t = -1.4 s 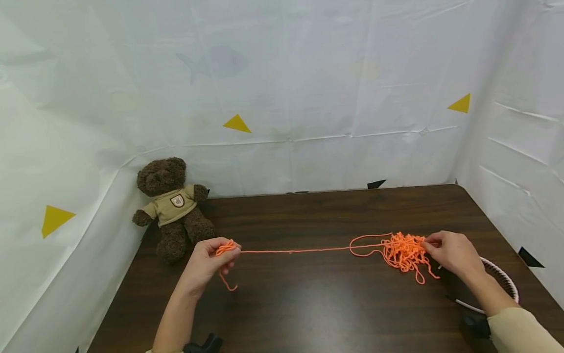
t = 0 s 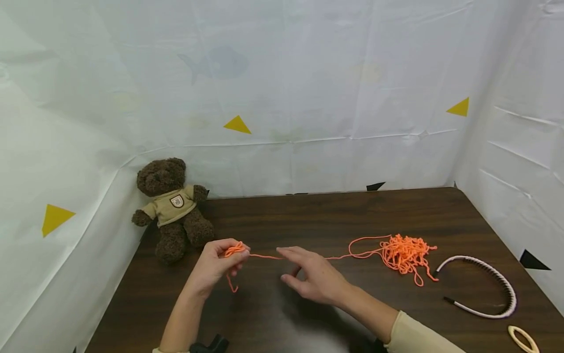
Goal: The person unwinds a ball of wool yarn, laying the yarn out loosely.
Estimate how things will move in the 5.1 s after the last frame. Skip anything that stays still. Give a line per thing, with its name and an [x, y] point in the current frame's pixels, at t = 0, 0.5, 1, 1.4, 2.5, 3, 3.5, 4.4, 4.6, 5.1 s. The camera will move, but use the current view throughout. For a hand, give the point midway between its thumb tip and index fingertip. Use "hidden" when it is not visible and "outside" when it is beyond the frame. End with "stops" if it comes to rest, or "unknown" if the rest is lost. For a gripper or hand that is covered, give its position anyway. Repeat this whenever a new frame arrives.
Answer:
left hand: [253, 248] [249, 249] [239, 248] [234, 248] [236, 248] [243, 248] [246, 247] [244, 249] [243, 248] [235, 249]
right hand: [282, 263] [304, 257] [378, 224] [421, 224] [417, 231] [343, 236] [272, 260] [311, 250] [328, 242] [380, 225]

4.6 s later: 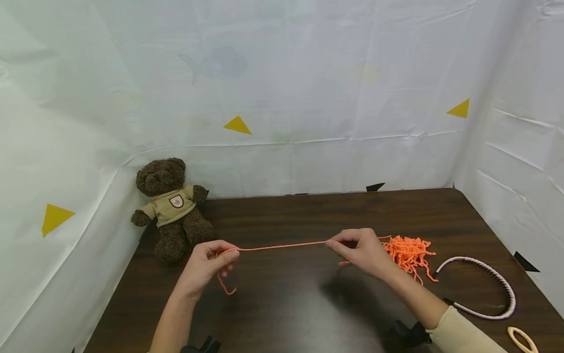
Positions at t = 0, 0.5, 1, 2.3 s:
right hand: [328, 244] [381, 226] [409, 226] unknown

